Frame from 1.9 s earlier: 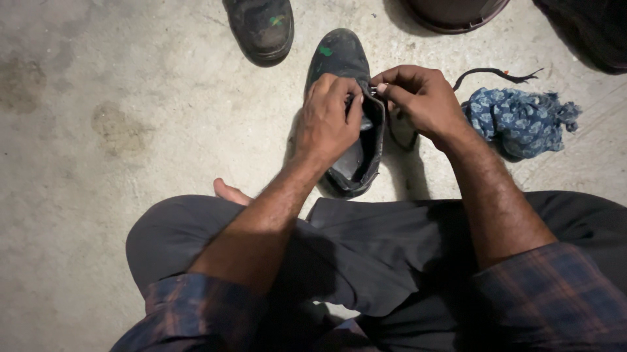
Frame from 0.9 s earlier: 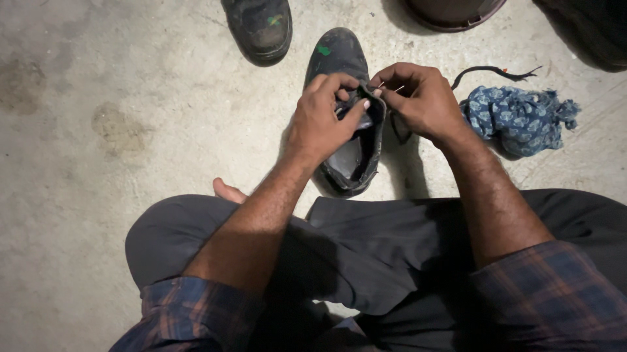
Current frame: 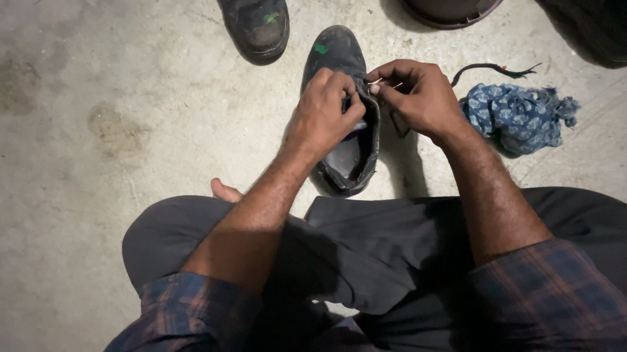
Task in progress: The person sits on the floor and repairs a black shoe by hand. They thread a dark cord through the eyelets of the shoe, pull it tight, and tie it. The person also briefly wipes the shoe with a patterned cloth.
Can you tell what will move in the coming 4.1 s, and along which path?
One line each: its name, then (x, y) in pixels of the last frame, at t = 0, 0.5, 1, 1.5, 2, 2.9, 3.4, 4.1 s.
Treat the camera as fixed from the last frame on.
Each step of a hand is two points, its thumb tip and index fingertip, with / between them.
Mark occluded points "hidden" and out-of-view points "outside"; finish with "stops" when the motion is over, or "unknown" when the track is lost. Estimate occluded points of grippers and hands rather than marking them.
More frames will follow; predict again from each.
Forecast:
dark shoelace cord: (423, 111) (424, 110) (448, 88) (448, 88) (451, 86) (449, 86) (448, 86) (444, 93)
left hand: (356, 100)/(347, 92) (352, 96)/(345, 88) (347, 93)/(342, 86) (354, 94)/(355, 78) (368, 94)/(363, 86) (362, 89)/(360, 82) (358, 78)/(355, 75) (367, 80)/(357, 91)
right hand: (374, 88)/(372, 81) (371, 92)/(371, 84) (371, 123)/(374, 96) (377, 103)/(376, 89) (387, 100)/(377, 92) (381, 87)/(375, 84) (379, 85)/(383, 81) (382, 84)/(385, 92)

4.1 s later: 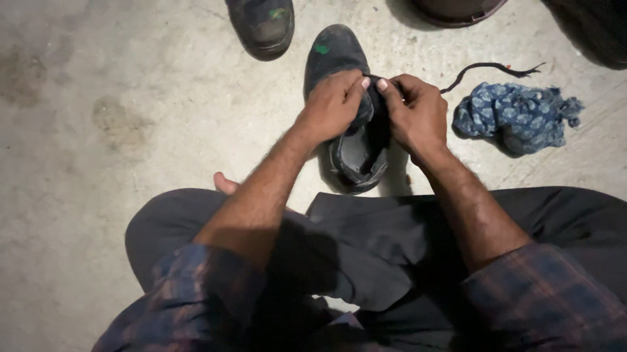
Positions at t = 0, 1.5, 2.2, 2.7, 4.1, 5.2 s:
black shoe with green paint spot and worn collar: (349, 110) (348, 109) (359, 110) stops
dark shoelace cord: (444, 91) (448, 78) (463, 64) (437, 85) (440, 72) (417, 51)
left hand: (367, 77)/(356, 88) (379, 103)/(358, 101) (374, 90)/(358, 66) (409, 94)/(412, 95) (367, 82)/(366, 76) (319, 36)/(319, 55)
right hand: (382, 82)/(385, 89) (384, 87)/(384, 79) (480, 63)/(473, 56) (437, 85)/(433, 79) (507, 31)/(509, 58) (531, 21)/(507, 72)

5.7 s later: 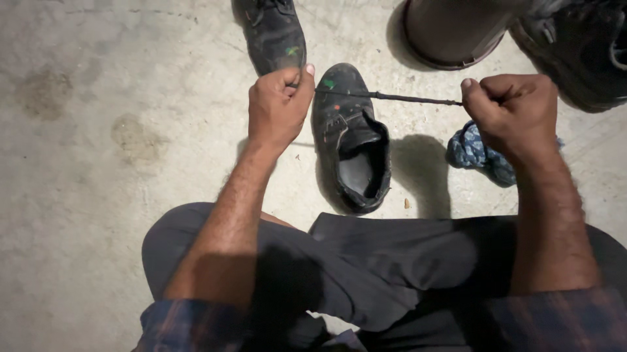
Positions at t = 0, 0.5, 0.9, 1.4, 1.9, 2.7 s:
dark shoelace cord: (392, 97) (400, 89) (398, 92) (400, 89) (402, 92) (396, 76)
left hand: (311, 67)/(301, 96) (305, 69)/(297, 95) (301, 67)/(294, 94) (310, 72)/(305, 103) (322, 76)/(302, 110) (322, 74)/(331, 97)
right hand: (469, 83)/(488, 123) (486, 70)/(489, 112) (495, 70)/(495, 110) (486, 56)/(492, 102) (478, 64)/(486, 104) (438, 76)/(440, 70)

